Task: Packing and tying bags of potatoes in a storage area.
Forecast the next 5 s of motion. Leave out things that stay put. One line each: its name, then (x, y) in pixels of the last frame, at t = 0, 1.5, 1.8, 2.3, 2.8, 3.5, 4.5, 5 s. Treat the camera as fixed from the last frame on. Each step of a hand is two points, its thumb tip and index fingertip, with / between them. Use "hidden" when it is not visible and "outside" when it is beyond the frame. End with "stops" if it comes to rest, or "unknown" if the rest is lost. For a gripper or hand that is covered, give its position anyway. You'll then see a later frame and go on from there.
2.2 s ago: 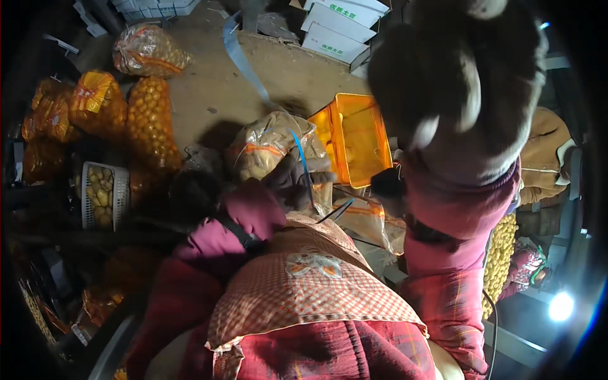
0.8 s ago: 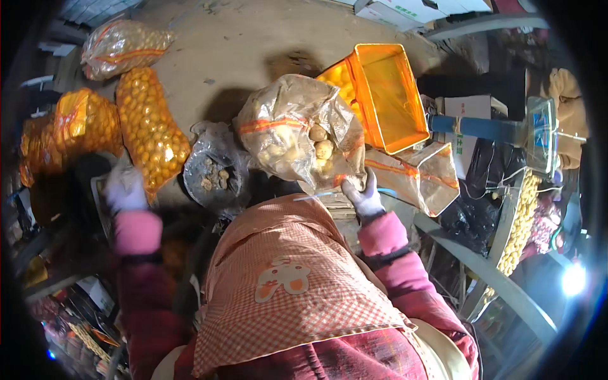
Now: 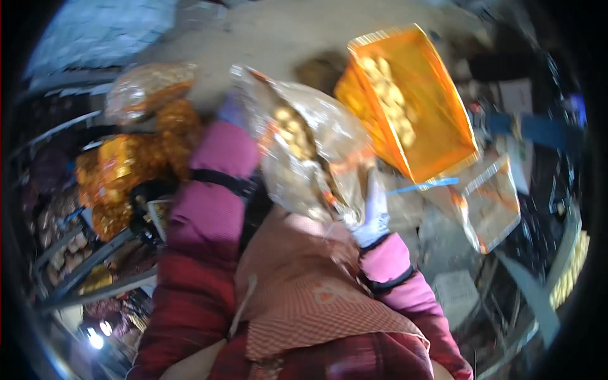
translucent orange-striped sack of potatoes: (306, 152) (73, 74) (69, 72) (109, 41) (87, 70) (108, 56) (105, 76) (101, 60)
blue plastic tying strap: (397, 190) (229, 54) (160, 18) (151, 11) (146, 7) (137, 27) (129, 31) (129, 37)
left hand: (255, 97)/(263, 101) (146, 96)/(147, 109) (134, 110)/(138, 113) (139, 79)/(145, 73) (112, 98)/(115, 92) (114, 66)/(109, 73) (137, 53)/(134, 54) (141, 56)/(138, 58)
right hand: (343, 215)/(370, 181) (220, 68)/(226, 80) (157, 14)/(162, 26) (189, 8)/(202, 11) (147, 9)/(154, 8) (138, 23)/(145, 24) (127, 52)/(127, 57) (120, 14)/(117, 17)

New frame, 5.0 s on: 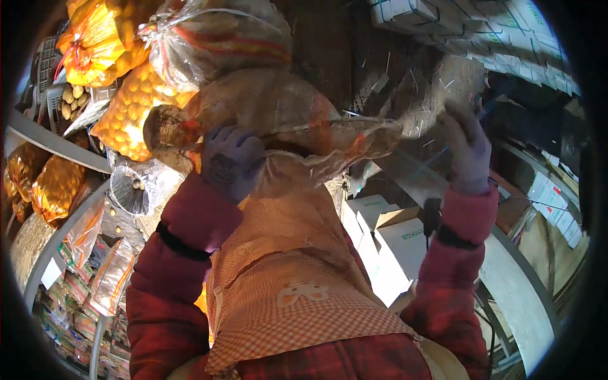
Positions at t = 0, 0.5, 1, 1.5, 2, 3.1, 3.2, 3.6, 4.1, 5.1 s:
translucent orange-striped sack of potatoes: (271, 125) (256, 111) (255, 108) (257, 112) (253, 106) (255, 129) (254, 117) (260, 109) (267, 112) (287, 120)
blue plastic tying strap: (325, 146) (331, 96) (283, 83) (290, 86) (260, 83) (245, 130) (266, 107) (251, 102) (261, 102) (332, 154)
left hand: (260, 158)/(260, 150) (266, 165)/(268, 150) (249, 166)/(249, 141) (228, 166)/(233, 138) (246, 168)/(248, 156) (248, 177)/(249, 160) (243, 174)/(239, 153) (253, 172)/(248, 137) (199, 172)/(217, 163) (267, 153)/(286, 164)
right hand: (427, 128)/(435, 101) (264, 168)/(271, 116) (258, 164)/(258, 136) (260, 166)/(262, 140) (248, 172)/(243, 115) (263, 189)/(259, 171) (261, 172)/(255, 150) (264, 163)/(248, 118) (256, 165)/(253, 141) (247, 193)/(260, 162)

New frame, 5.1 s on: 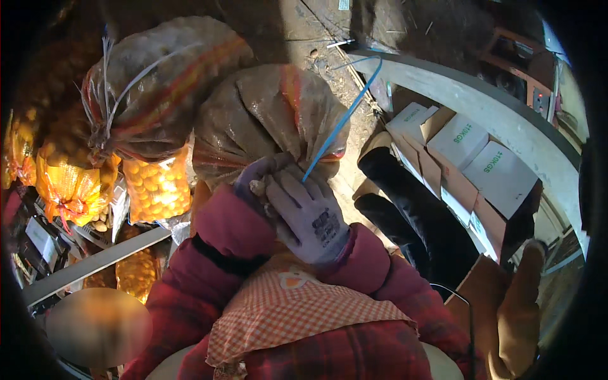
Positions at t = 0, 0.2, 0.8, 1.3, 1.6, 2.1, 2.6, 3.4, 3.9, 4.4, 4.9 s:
translucent orange-striped sack of potatoes: (271, 123) (275, 129) (271, 119) (276, 122) (232, 125) (265, 114) (236, 133) (265, 129) (270, 140) (255, 129) (240, 125)
blue plastic tying strap: (337, 128) (335, 124) (330, 113) (341, 115) (348, 116) (323, 84) (299, 55) (355, 188) (330, 191) (299, 175) (195, 163)
left hand: (275, 165)/(300, 163) (280, 158)/(304, 157) (294, 154)/(314, 158) (291, 162)/(288, 173) (248, 196)/(250, 207) (286, 176)/(295, 185) (265, 221)/(274, 203) (255, 181)/(281, 187) (257, 192)/(278, 194) (276, 185)/(285, 194) (270, 157)/(287, 167)
right hand: (280, 218)/(272, 188) (331, 211)/(327, 182) (290, 189)/(290, 171) (362, 122)/(365, 111) (291, 100)/(300, 87) (323, 87)/(324, 77) (254, 96)/(259, 77) (361, 203)/(358, 193) (300, 220)/(301, 211) (332, 160)/(338, 156) (196, 214)/(197, 206)

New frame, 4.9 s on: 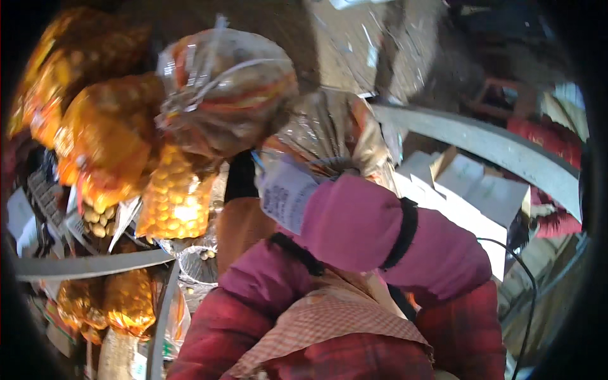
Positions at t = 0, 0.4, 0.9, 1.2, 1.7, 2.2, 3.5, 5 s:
translucent orange-striped sack of potatoes: (328, 138) (321, 147) (331, 141) (347, 143) (336, 142) (339, 153) (320, 146) (345, 142)
blue plastic tying strap: (285, 161) (270, 182) (272, 181) (306, 187) (371, 198) (378, 180) (309, 189) (362, 189)
left hand: (351, 167)/(363, 177) (354, 156)/(369, 168) (353, 162)/(364, 179) (357, 171)/(362, 184) (348, 185)/(352, 194) (324, 212)/(333, 223) (344, 155)/(361, 168) (333, 171)/(358, 191)
right hand: (285, 207)/(281, 202) (431, 179)/(425, 169) (230, 269)/(223, 273) (321, 218)/(307, 226) (378, 216)/(376, 211) (403, 176)/(404, 185) (423, 121)/(412, 117) (385, 155)/(388, 172)

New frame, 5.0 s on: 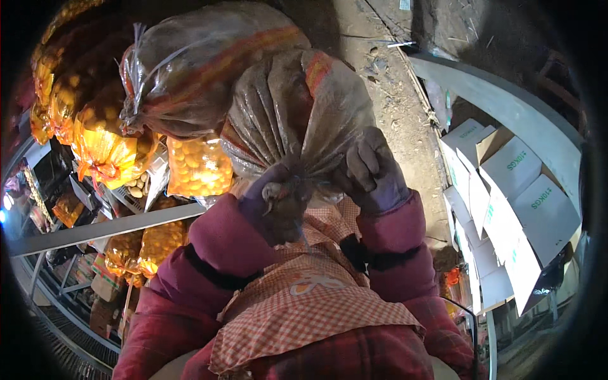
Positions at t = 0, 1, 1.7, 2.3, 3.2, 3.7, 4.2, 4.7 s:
translucent orange-striped sack of potatoes: (297, 122) (296, 123) (275, 95) (279, 125) (279, 127) (289, 127) (295, 121) (295, 124)
blue plastic tying strap: (318, 185) (316, 188) (323, 207) (328, 221) (339, 215) (348, 158) (313, 173) (300, 207)
left hand: (283, 158)/(304, 190) (293, 202)/(296, 206) (297, 168)/(317, 183) (297, 143)/(322, 177) (296, 148)/(310, 178) (295, 153)/(307, 187) (315, 166)/(323, 174) (303, 158)/(306, 182)
right hand: (370, 136)/(373, 161) (408, 153)/(381, 175) (149, 188)/(174, 175) (381, 232)/(376, 232) (281, 219)/(281, 203) (406, 157)/(402, 154) (340, 190)/(315, 179) (313, 218)/(308, 192)

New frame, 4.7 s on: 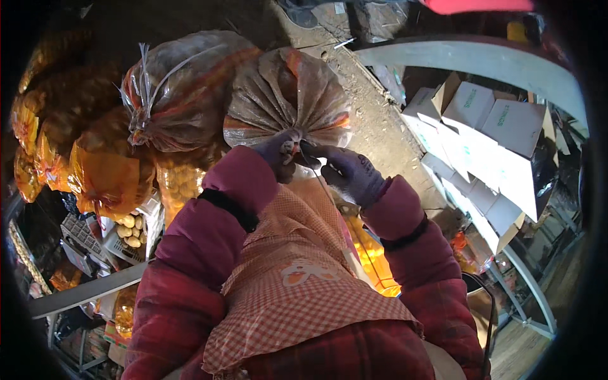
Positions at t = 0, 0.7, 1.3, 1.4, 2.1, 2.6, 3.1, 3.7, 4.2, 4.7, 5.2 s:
translucent orange-striped sack of potatoes: (288, 106) (294, 104) (291, 97) (292, 99) (300, 98) (298, 97) (307, 99) (292, 96) stops
blue plastic tying strap: (312, 169) (302, 149) (316, 126) (317, 127) (324, 105) (290, 124) (239, 142) (247, 155) (243, 171) (240, 185) (315, 122)
left hand: (301, 131)/(309, 150) (298, 132)/(302, 150) (305, 124)/(306, 129) (303, 123)/(305, 130) (308, 105)/(302, 128) (292, 107)/(295, 116) (296, 106)/(299, 89) (301, 118)/(294, 105) (278, 120)/(283, 114) (290, 109)/(295, 114) (304, 95)/(309, 106)
right hand: (326, 171)/(315, 150) (317, 155)/(307, 129) (348, 107)/(331, 99) (355, 104)/(336, 96) (394, 76)/(392, 57) (293, 141)/(286, 138) (294, 138)/(286, 135) (332, 94)/(318, 104) (347, 110)/(345, 111) (321, 101)/(315, 104) (347, 119)/(337, 121)

